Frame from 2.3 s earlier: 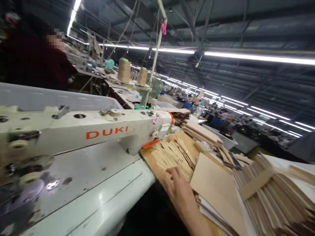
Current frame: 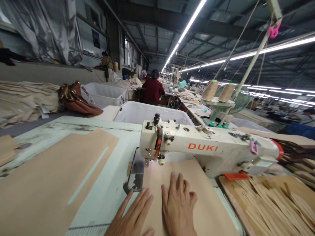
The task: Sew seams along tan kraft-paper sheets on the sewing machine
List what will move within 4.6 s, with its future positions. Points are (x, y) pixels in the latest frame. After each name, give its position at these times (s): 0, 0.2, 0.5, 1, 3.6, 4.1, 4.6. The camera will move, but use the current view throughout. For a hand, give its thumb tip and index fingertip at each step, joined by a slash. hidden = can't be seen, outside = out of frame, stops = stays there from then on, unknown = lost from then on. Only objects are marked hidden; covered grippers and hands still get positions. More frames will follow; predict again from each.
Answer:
rectangular tan sheet: (182, 203) (182, 208) (182, 211) (183, 214) hidden (196, 222) (196, 214)
tan panel with slot: (57, 180) (57, 180) (57, 180) (57, 180) (79, 164) (109, 231) (116, 216)
right hand: (166, 187)/(171, 174) (182, 200)/(183, 186) outside (248, 211)/(257, 225) unknown

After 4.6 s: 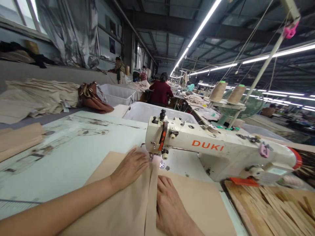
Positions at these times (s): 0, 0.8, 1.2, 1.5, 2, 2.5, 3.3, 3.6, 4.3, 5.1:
rectangular tan sheet: (197, 210) (188, 213) (188, 210) (189, 208) (187, 210) (190, 203) (189, 198) stops
tan panel with slot: (121, 200) (109, 208) (107, 207) (108, 204) (125, 178) (115, 185) (111, 185) (110, 185) (113, 182) (113, 182)
left hand: (147, 164)/(150, 162) (139, 184)/(147, 170) (137, 187)/(148, 175) (139, 186)/(149, 175) (137, 190)/(149, 175) (141, 192)/(150, 175) (139, 192)/(149, 175) (138, 192)/(148, 175) (137, 192)/(149, 174) (137, 194)/(148, 176)
right hand: (154, 202)/(145, 196) (146, 201)/(144, 196) (149, 201)/(144, 194) (154, 201)/(145, 193) (146, 200)/(145, 193) (159, 181)/(151, 173) (158, 185)/(148, 173) (158, 183)/(148, 174) (154, 183)/(149, 180) (158, 185)/(149, 173)

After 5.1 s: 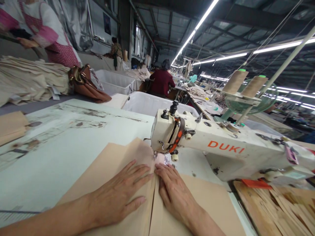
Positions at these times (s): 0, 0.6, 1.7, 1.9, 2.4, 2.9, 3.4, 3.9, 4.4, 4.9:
rectangular tan sheet: (202, 206) (200, 186) (200, 188) (207, 212) (211, 232) (205, 222) (210, 231) (206, 223) (207, 227) (210, 221)
tan panel with slot: (113, 190) (121, 176) (121, 179) (119, 200) (107, 232) (108, 222) (101, 219) (98, 223) (98, 223) (106, 232)
tan zipper strip: hidden hidden hidden hidden (158, 213) (151, 210) (167, 212) (153, 220) (150, 223) (156, 209)
left hand: (140, 198)/(153, 178) (147, 184)/(158, 165) (147, 182)/(158, 164) (144, 197)/(154, 173) outside outside/(138, 231) (130, 231)/outside outside outside outside
right hand: (164, 187)/(154, 174) (166, 174)/(157, 161) (166, 170)/(156, 159) (170, 183)/(164, 170) outside outside outside outside outside outside

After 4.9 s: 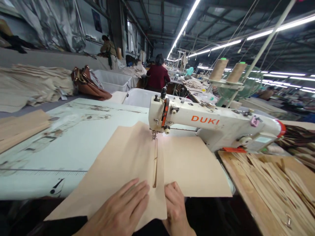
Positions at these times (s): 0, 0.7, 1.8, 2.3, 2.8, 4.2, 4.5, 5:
rectangular tan sheet: (192, 167) (191, 166) (187, 153) (186, 148) (186, 148) (184, 143) (183, 140) (184, 137)
tan panel with slot: (123, 174) (124, 171) (127, 156) (128, 149) (129, 144) (131, 142) (133, 137) (134, 136)
tan zipper strip: (156, 165) (155, 166) (156, 150) (155, 149) (155, 149) (156, 143) (156, 139) hidden
right hand: (164, 198)/(161, 211) (164, 198)/(161, 211) (156, 165)/(152, 159) (158, 153)/(152, 148) (162, 145)/(154, 141) (166, 144)/(157, 140) (166, 143)/(159, 142) (163, 144)/(154, 142)

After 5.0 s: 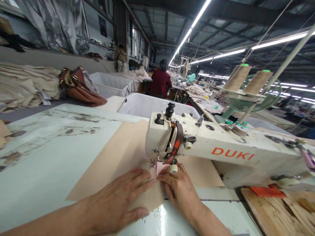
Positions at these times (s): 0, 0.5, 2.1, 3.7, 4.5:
rectangular tan sheet: (197, 172) (194, 170) (194, 165) (192, 179) (192, 180)
tan panel with slot: (123, 167) (124, 160) (129, 153) (169, 227) (168, 230)
left hand: (143, 213)/(156, 182) (143, 207)/(157, 176) (148, 199)/(155, 170) (145, 207)/(157, 187) (147, 189)/(154, 194)
right hand: (165, 181)/(152, 178) (166, 179)/(153, 172) (165, 155)/(167, 155) outside outside/(152, 219)

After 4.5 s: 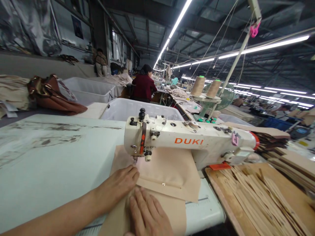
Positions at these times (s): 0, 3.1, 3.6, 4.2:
rectangular tan sheet: (167, 167) (165, 161) (171, 160) (171, 159)
tan panel with slot: (148, 206) (145, 162) (143, 166) (140, 162)
tan zipper strip: (160, 184) (154, 170) (154, 168) (152, 167)
left hand: (131, 181)/(137, 184) (127, 165)/(126, 172) (120, 195)/(130, 172) (122, 188)/(130, 172)

